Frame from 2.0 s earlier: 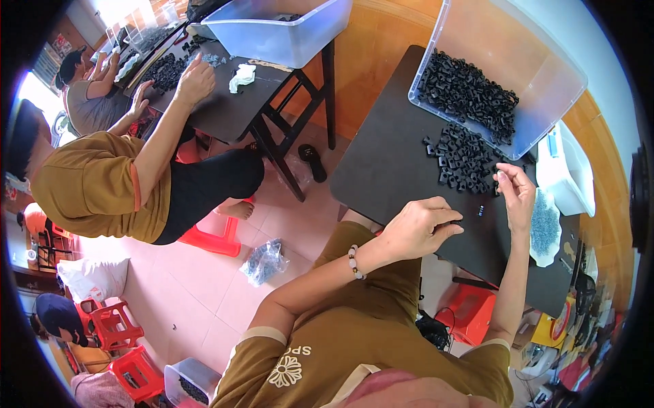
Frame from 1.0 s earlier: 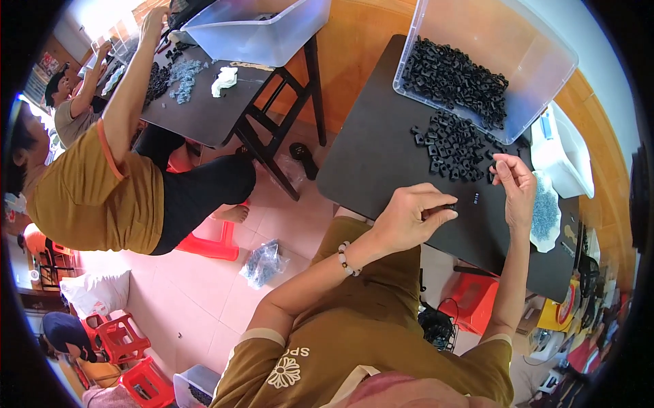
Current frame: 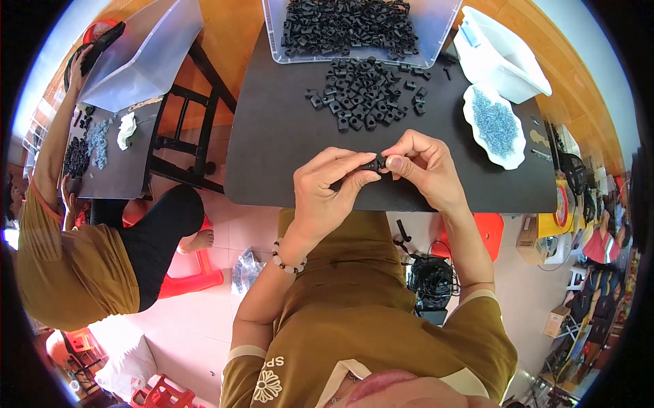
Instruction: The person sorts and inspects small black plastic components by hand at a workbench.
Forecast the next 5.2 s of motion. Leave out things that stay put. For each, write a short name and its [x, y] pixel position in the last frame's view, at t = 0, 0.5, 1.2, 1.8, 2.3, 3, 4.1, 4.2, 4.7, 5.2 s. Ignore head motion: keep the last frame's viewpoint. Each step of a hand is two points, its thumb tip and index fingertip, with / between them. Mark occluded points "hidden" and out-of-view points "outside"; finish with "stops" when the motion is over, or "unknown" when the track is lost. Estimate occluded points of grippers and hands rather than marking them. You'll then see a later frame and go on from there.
black plastic cord-lock housing: [372, 165] [373, 167] [374, 172] [376, 164] [383, 169] [382, 173] [494, 49] [501, 40] hidden hidden
left hand: [375, 174]/[372, 154] [375, 174]/[374, 158] [371, 175]/[376, 160] [373, 171]/[373, 153] [377, 176]/[381, 156] [377, 181]/[379, 164] [363, 165]/[365, 150] stops
right hand: [386, 160]/[385, 160] [387, 161]/[386, 164] [380, 167]/[387, 174] [392, 153]/[376, 159] [402, 157]/[365, 165] [399, 157]/[366, 170] [445, 110]/[443, 113] [510, 48]/[506, 44] [430, 109]/[430, 108] [418, 116]/[429, 113]

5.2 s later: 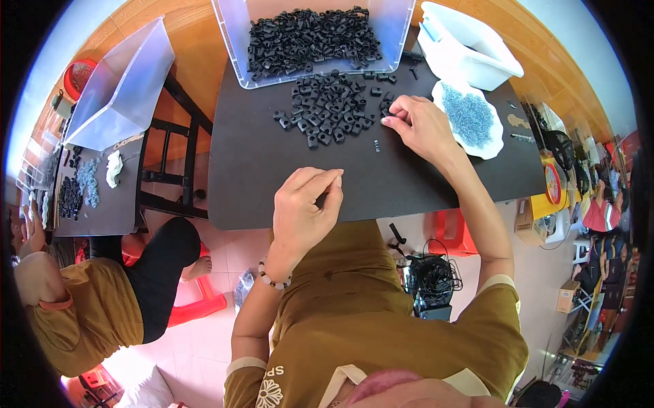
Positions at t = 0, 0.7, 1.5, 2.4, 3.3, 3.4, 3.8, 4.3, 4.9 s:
small metal spring: [376, 146] [376, 146] [378, 145] [334, 165] hidden hidden hidden hidden hidden
black plastic cord-lock housing: [385, 115] [352, 171] [325, 165] [330, 171] [325, 167] [326, 168] [329, 172] [333, 174] [334, 176]
left hand: [335, 179]/[339, 171] [345, 178]/[346, 156] [325, 171]/[326, 156] [332, 179]/[329, 163] [329, 177]/[322, 160] [329, 176]/[322, 159] [333, 179]/[327, 162] stops
right hand: [389, 121]/[399, 117] [360, 165]/[351, 171] [386, 141]/[385, 132] [339, 173]/[340, 164] [408, 98]/[408, 95] [406, 94]/[407, 91] [379, 93]/[380, 87] [360, 111]/[357, 102] [375, 98]/[369, 92]

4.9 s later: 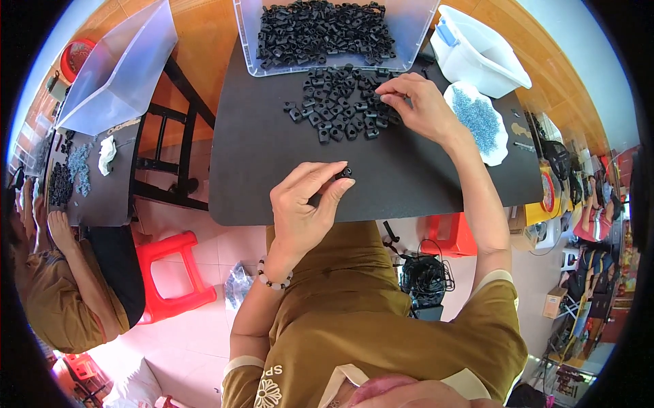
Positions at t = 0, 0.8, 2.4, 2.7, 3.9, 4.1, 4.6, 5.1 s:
black plastic plunger: hidden hidden hidden hidden [368, 92] [370, 106] [354, 168] [353, 170]
right hand: [388, 97]/[382, 90] [381, 105]/[381, 99] [375, 103]/[377, 96] [375, 105]/[375, 96] [376, 99]/[376, 94] [375, 110]/[374, 103] [357, 169]/[359, 167] [355, 170]/[364, 175]

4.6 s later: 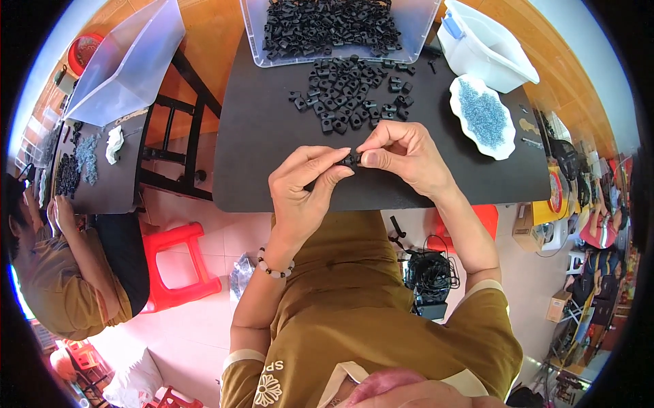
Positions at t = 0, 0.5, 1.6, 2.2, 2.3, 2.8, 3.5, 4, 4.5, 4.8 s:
left hand: [347, 169]/[345, 149] [351, 170]/[349, 151] [350, 163]/[349, 146] [356, 168]/[352, 152] [354, 167]/[348, 150] [356, 168]/[354, 152] [349, 167]/[352, 160] stops
right hand: [361, 157]/[363, 156] [359, 159]/[368, 164] [362, 143]/[347, 157] [355, 153]/[337, 169] [359, 150]/[338, 166] [360, 161]/[362, 161] [447, 44]/[445, 42] [398, 93]/[401, 91] [423, 86]/[423, 82] [404, 77]/[404, 76]

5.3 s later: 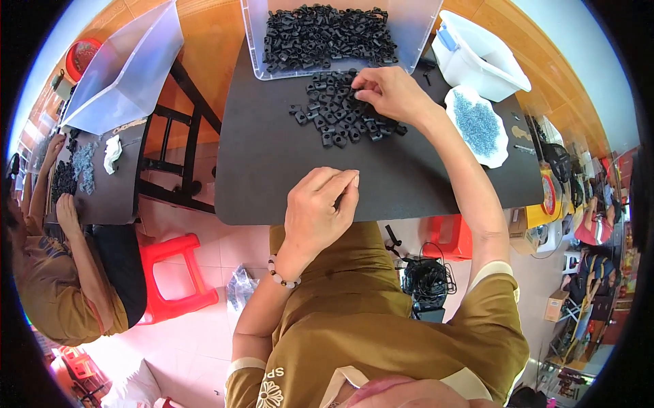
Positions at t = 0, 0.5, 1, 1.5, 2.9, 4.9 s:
left hand: [353, 180]/[355, 173] [352, 182]/[355, 175] [352, 182]/[353, 175] [353, 181]/[354, 173] [333, 168]/[332, 152] [338, 173]/[333, 160]
right hand: [360, 94]/[359, 86] [358, 84]/[355, 79] [363, 98]/[360, 92] [353, 75]/[347, 67] [345, 166]/[330, 159] [461, 96]/[454, 96]

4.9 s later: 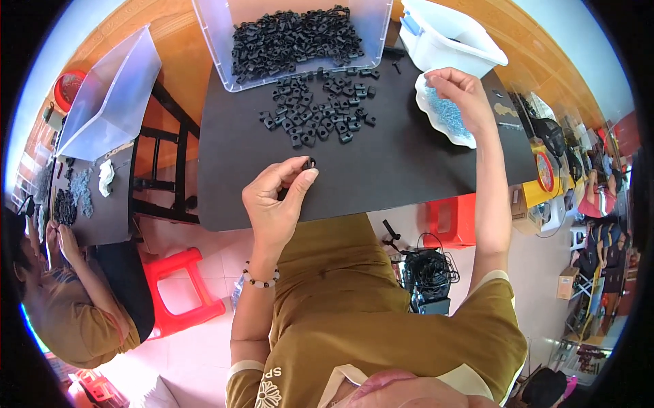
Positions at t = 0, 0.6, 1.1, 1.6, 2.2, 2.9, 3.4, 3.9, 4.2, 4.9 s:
black plastic cord-lock housing: [309, 163] [316, 165] [319, 166] [323, 168] [323, 169] [327, 174] [324, 172] stops
small metal spring: [427, 79] [320, 157] hidden hidden hidden hidden hidden hidden hidden hidden
black plastic plunger: hidden hidden hidden hidden hidden [334, 73] [330, 68] [342, 135] [341, 153] [340, 157]
left hand: [310, 171]/[305, 159] [315, 175]/[309, 160] [320, 176]/[313, 158] [325, 177]/[319, 158] [326, 178]/[319, 161] [330, 181]/[323, 164] unknown
right hand: [433, 81]/[427, 81] [327, 156]/[320, 153] [327, 165]/[321, 158] [356, 144]/[354, 142] [380, 112]/[378, 109] [340, 74]/[349, 73] [329, 62]/[332, 69] [344, 128]/[330, 133] [346, 144]/[327, 152] [341, 149]/[331, 148]

